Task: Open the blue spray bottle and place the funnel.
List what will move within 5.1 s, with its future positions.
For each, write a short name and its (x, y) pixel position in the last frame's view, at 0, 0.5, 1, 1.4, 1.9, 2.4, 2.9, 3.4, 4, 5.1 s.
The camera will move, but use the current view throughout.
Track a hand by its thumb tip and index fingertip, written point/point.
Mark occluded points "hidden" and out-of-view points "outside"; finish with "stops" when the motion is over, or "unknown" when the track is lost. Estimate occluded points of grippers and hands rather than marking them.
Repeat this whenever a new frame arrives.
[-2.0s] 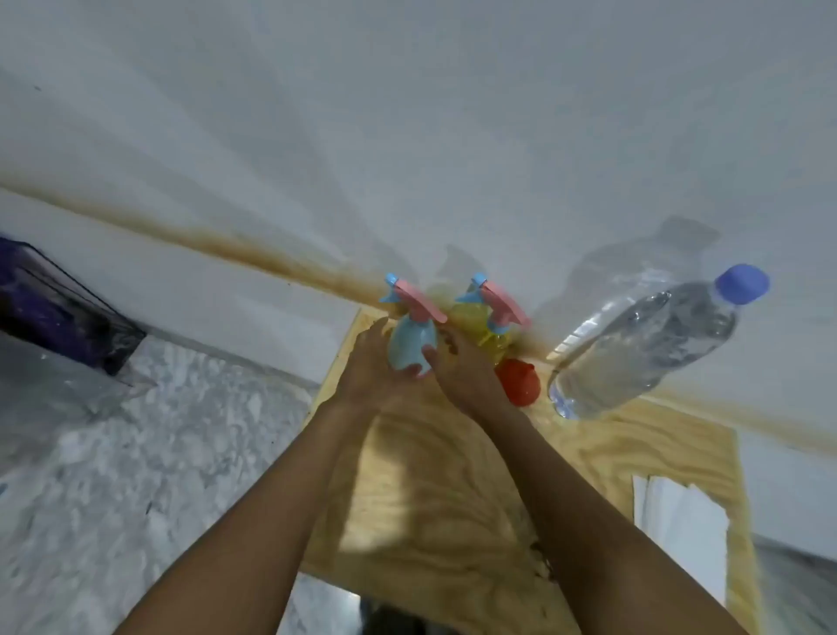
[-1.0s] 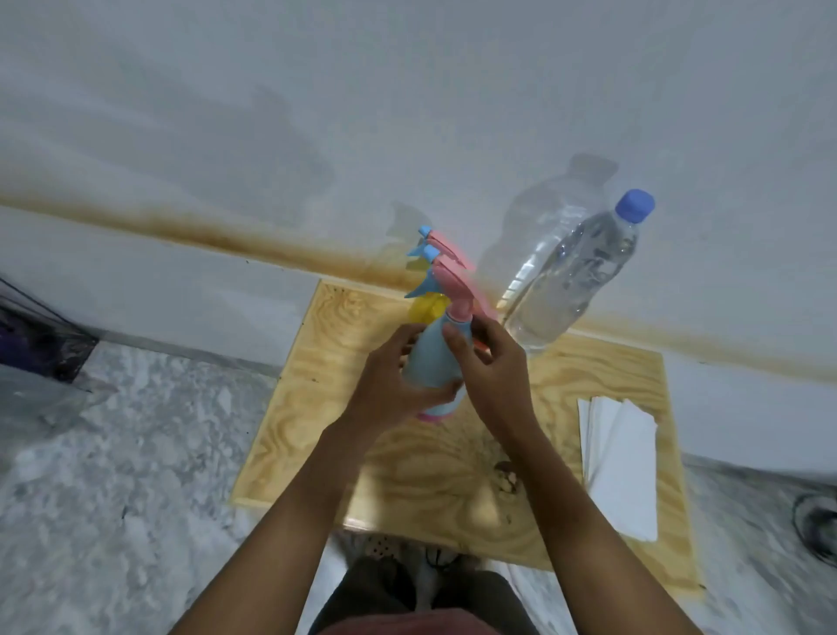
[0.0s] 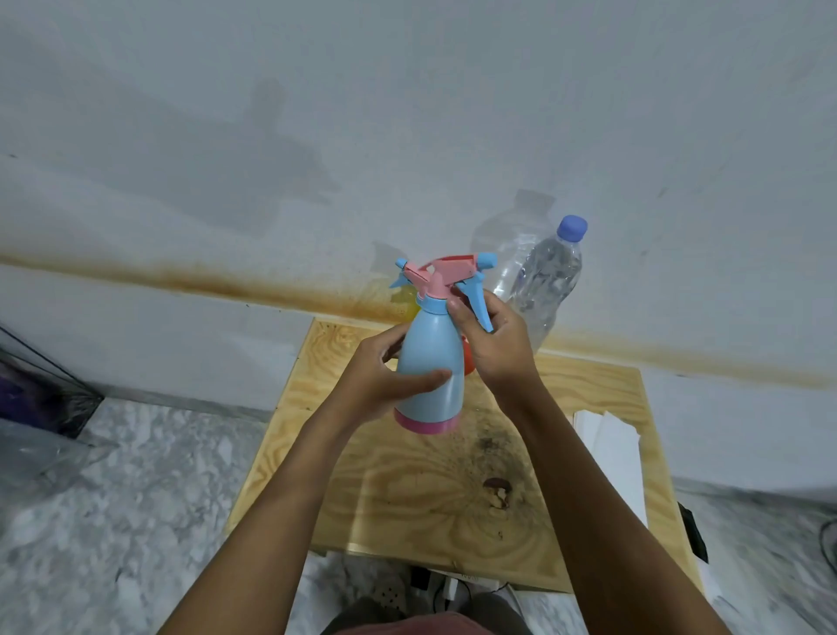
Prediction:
blue spray bottle body: (430, 371) (433, 363) (429, 358) (428, 361) (432, 365) (425, 387) (417, 415) stops
pink and blue spray nozzle with tube: (451, 272) (459, 263) (452, 252) (445, 257) (473, 243) (543, 229) (465, 368) (446, 385) (454, 393) (454, 393)
left hand: (449, 371)/(440, 328) (451, 361)/(437, 318) (451, 357)/(438, 313) (450, 360)/(439, 314) (452, 372)/(436, 322) (450, 405)/(422, 360) (441, 434)/(411, 394) (434, 424)/(409, 394) (430, 425)/(408, 404) (435, 426)/(407, 388)
right hand: (449, 300)/(447, 292) (439, 301)/(444, 297) (426, 287)/(437, 279) (423, 290)/(442, 275) (462, 275)/(459, 276) (530, 264)/(523, 262) (472, 386)/(470, 386) (450, 399)/(449, 404) (460, 363)/(471, 362) (486, 339)/(488, 332)

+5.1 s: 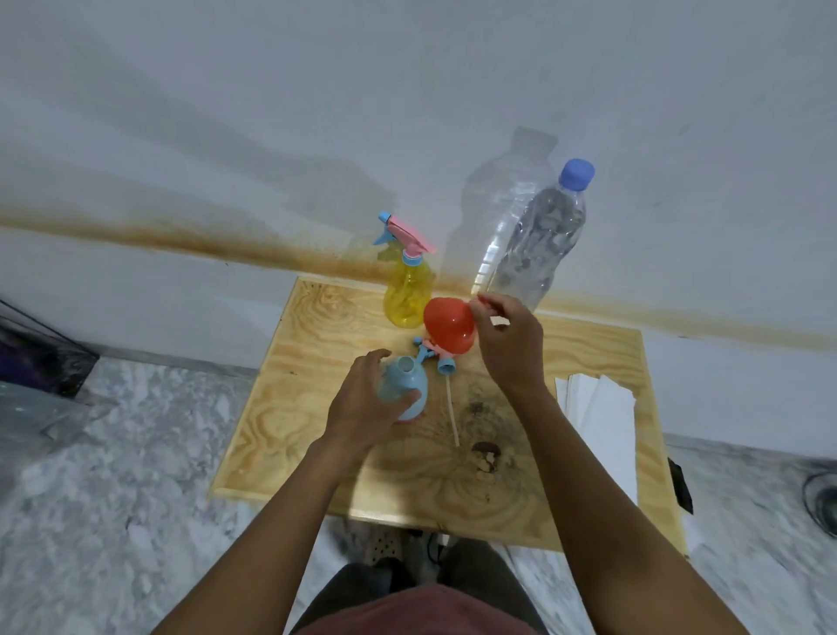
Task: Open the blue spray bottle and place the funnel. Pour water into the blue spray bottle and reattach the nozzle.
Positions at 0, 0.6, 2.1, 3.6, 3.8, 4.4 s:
red funnel: (449, 325) (443, 345) (408, 353) stops
clear plastic water bottle: (539, 245) (539, 245) (539, 245) (607, 308) (612, 323) (646, 343)
blue bottle cap: (575, 174) (575, 174) (575, 174) (593, 248) (595, 264) (634, 260)
left hand: (420, 393)/(391, 353) (423, 344)/(427, 323) (385, 323)/(377, 316) (581, 308)/(561, 255) (583, 322)/(562, 265) (612, 312)/(586, 265)
right hand: (475, 301)/(478, 294) (464, 293)/(453, 303) (469, 334)/(464, 326) (542, 330)/(575, 296) (542, 344)/(576, 304) (603, 253)/(612, 233)

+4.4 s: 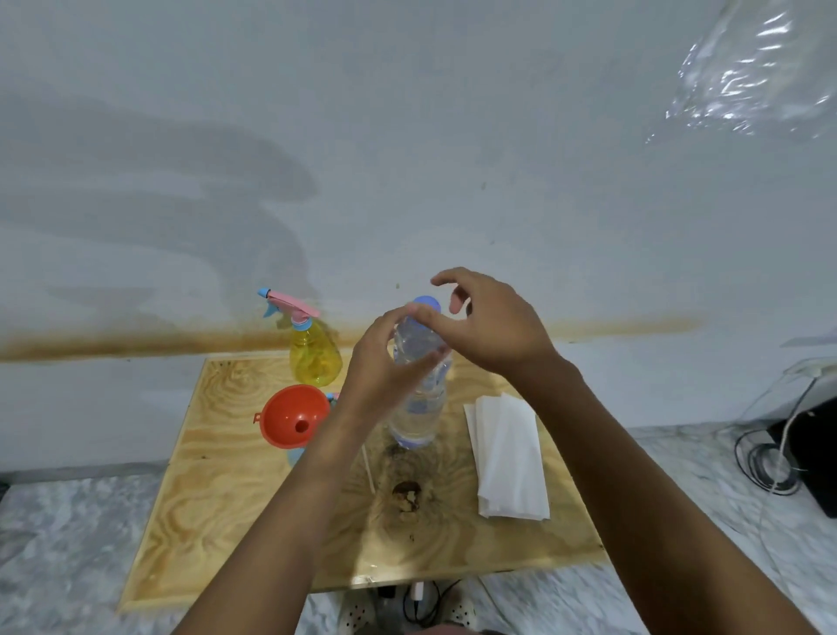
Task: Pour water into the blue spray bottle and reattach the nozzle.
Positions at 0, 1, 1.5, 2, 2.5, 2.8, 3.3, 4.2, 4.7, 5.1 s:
clear plastic water bottle: (420, 377) (417, 381) (418, 379) (418, 379) (427, 382) (432, 378) (435, 373) (432, 355) (416, 367) (390, 433)
blue bottle cap: (426, 306) (425, 308) (424, 309) (424, 302) (474, 410) (452, 458) (452, 459) (452, 459) hidden hidden
left hand: (447, 345)/(424, 309) (441, 351)/(425, 317) (441, 349)/(418, 312) (440, 353)/(421, 316) (444, 353)/(414, 316) (443, 352)/(414, 316) (443, 351)/(419, 315) (431, 348)/(415, 309) (324, 417)/(275, 361) (316, 444)/(279, 391)
right hand: (413, 302)/(430, 281) (407, 314)/(429, 305) (412, 316)/(419, 297) (415, 313)/(409, 293) (469, 420)/(471, 395) (446, 457)/(446, 449) (445, 398)/(464, 363) (404, 372)/(424, 323) (395, 361)/(416, 293) (375, 403)/(377, 338)

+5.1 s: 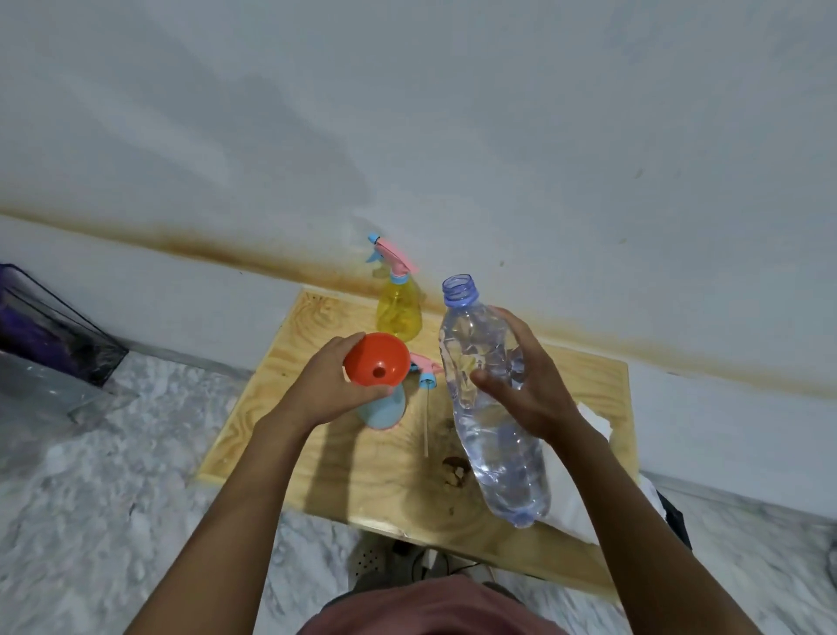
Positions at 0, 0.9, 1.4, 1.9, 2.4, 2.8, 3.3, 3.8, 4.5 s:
clear plastic water bottle: (490, 403) (480, 468) (480, 472) (484, 475) (489, 479) (489, 480) (482, 471) (488, 394) (495, 346)
right hand: (469, 371)/(484, 307) (438, 410)/(439, 367) (430, 409)/(430, 369) (433, 409)/(430, 372) (434, 412)/(433, 373) (434, 412)/(431, 374) (433, 413)/(434, 367) (497, 350)/(523, 300) (488, 327)/(542, 298)

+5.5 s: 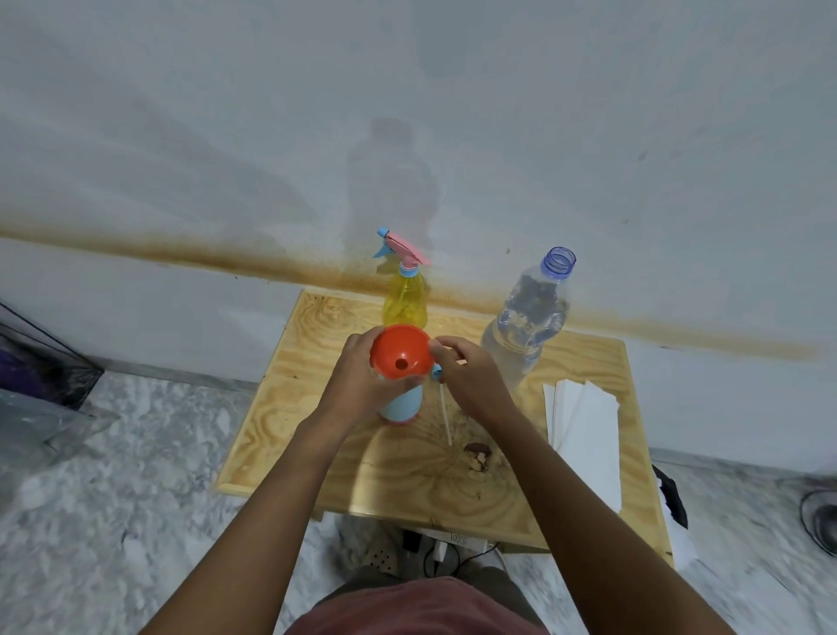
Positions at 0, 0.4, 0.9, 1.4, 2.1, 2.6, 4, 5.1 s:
blue spray bottle body: (400, 398) (397, 394) (397, 398) (399, 390) (400, 388) (399, 390) (359, 387) (370, 378)
pink and blue spray nozzle with tube: (437, 371) (437, 371) (437, 371) (437, 371) (437, 371) (437, 371) (420, 296) (383, 299)
red funnel: (402, 354) (402, 351) (405, 361) (454, 388) (464, 418) (464, 416) (436, 422) (436, 422)
left hand: (423, 378)/(386, 323) (409, 400)/(375, 343) (406, 387)/(390, 363) (412, 384)/(398, 358) (411, 383)/(400, 358) (410, 386)/(398, 358) (378, 395)/(352, 357) (396, 381)/(379, 339)
right hand: (430, 339)/(429, 341) (436, 346)/(431, 350) (435, 344)/(429, 341) (484, 384)/(481, 377) (488, 423)/(485, 417) (488, 412)/(491, 399) (417, 322)/(415, 311) (380, 324)/(384, 301)

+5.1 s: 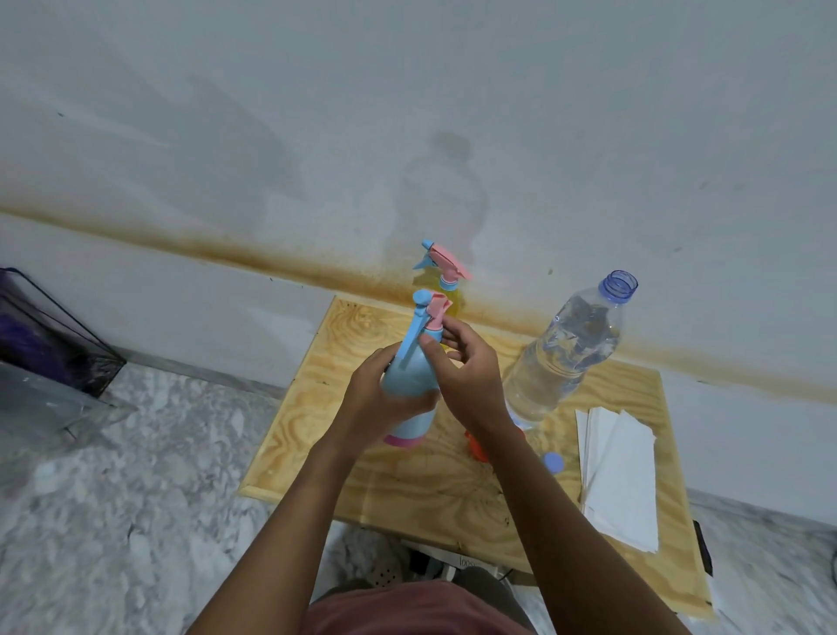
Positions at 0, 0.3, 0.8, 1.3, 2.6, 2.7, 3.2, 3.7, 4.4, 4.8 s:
blue spray bottle body: (411, 390) (413, 388) (421, 385) (423, 377) (435, 389) (434, 388) (430, 416) (476, 461) (470, 453) (473, 453)
pink and blue spray nozzle with tube: (433, 310) (431, 311) (443, 294) (447, 288) (446, 300) (446, 299) (449, 321) (427, 377) (419, 374) (420, 374)
left hand: (438, 395)/(423, 351) (441, 393)/(428, 347) (452, 384)/(434, 333) (453, 377)/(438, 325) (465, 386)/(447, 336) (466, 387)/(446, 337) (446, 421)/(447, 373) (374, 432)/(332, 405) stops
right hand: (428, 336)/(432, 313) (422, 338)/(433, 325) (434, 329)/(433, 315) (427, 323)/(436, 307) (440, 328)/(445, 315) (440, 326)/(447, 315) (421, 322)/(406, 324) (405, 383)/(399, 380) (397, 374)/(403, 392) (400, 374)/(409, 395)

